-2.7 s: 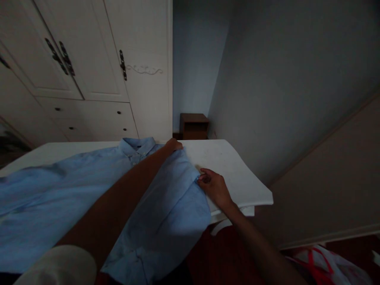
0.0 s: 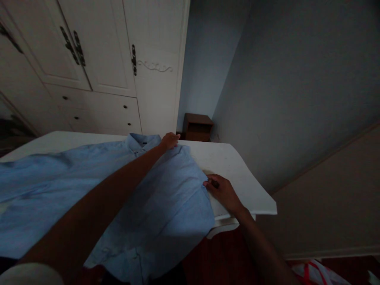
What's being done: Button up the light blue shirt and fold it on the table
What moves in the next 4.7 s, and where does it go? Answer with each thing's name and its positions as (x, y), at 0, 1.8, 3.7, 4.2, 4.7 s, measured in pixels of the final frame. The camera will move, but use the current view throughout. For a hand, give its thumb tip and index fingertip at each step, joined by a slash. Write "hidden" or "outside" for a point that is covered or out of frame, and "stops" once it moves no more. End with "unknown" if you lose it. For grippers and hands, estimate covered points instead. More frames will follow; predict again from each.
left hand: (181, 140)/(178, 140) (48, 284)/(60, 265) unknown
right hand: (206, 183)/(203, 180) (187, 151)/(187, 148) (202, 172)/(195, 157) (165, 162)/(173, 152) (168, 164)/(174, 154)

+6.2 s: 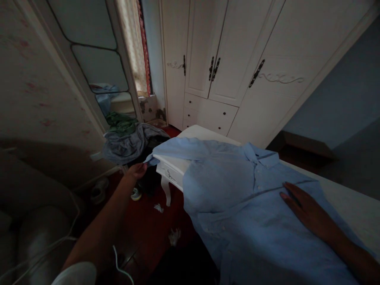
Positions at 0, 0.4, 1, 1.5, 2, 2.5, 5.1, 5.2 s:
light blue shirt: (246, 207) (246, 208) (249, 207) (253, 212) (289, 229) (284, 242) (242, 202) (241, 202)

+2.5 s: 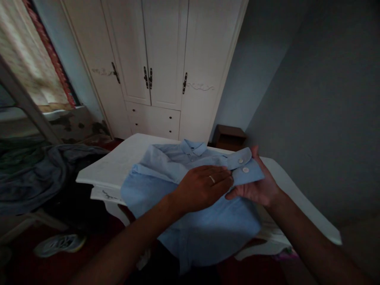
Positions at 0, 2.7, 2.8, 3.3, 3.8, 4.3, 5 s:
light blue shirt: (189, 207) (183, 192) (183, 193) (183, 192) (180, 190) (184, 191) (186, 197)
left hand: (229, 187)/(232, 184) (126, 176)/(131, 172) (125, 177)/(132, 172) (128, 179)/(137, 174) (135, 162)/(137, 163) (145, 163)/(143, 166) (142, 165)/(140, 167)
right hand: (250, 148)/(218, 162) (154, 148)/(156, 146) (157, 147)/(158, 145) (160, 146)/(157, 144) (160, 148)/(162, 145) (207, 200)/(209, 195) (226, 221)/(221, 218)

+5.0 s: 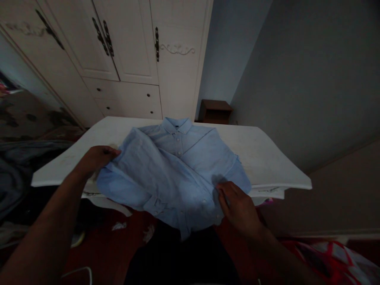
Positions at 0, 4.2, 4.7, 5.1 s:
light blue shirt: (177, 178) (179, 172) stops
left hand: (119, 153)/(118, 156) (151, 120)/(147, 122) (155, 118)/(147, 114) (166, 133)/(162, 126)
right hand: (220, 193)/(214, 190) (201, 121)/(201, 121) (204, 118)/(205, 118) (209, 125)/(210, 122)

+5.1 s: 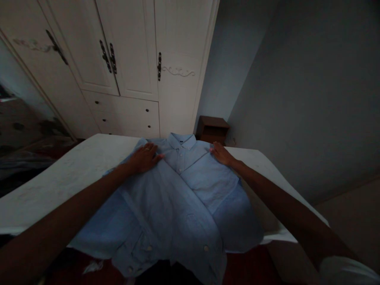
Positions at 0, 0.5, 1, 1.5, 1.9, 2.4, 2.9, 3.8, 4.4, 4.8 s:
right hand: (209, 149)/(210, 144) (208, 154)/(213, 145) (223, 179)/(218, 165) (239, 183)/(236, 173) (241, 182)/(239, 181) (245, 186)/(243, 187) (250, 191)/(244, 182) (261, 281)/(260, 281) outside outside

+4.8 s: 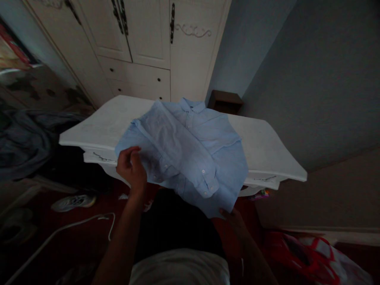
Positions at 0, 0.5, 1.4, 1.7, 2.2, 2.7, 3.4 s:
light blue shirt: (184, 155) (185, 158) (184, 159) (182, 158) (181, 167) stops
left hand: (133, 153)/(137, 149) (146, 179)/(143, 175) (117, 215)/(125, 210) (114, 221)/(115, 216) (74, 230)/(84, 225) (65, 222)/(69, 219) (81, 212)/(92, 184)
right hand: (220, 209)/(220, 207) (222, 213)/(219, 211) (236, 221)/(231, 216) (242, 219)/(247, 204) (258, 222)/(255, 209) (249, 212)/(256, 214) (232, 195)/(222, 198)

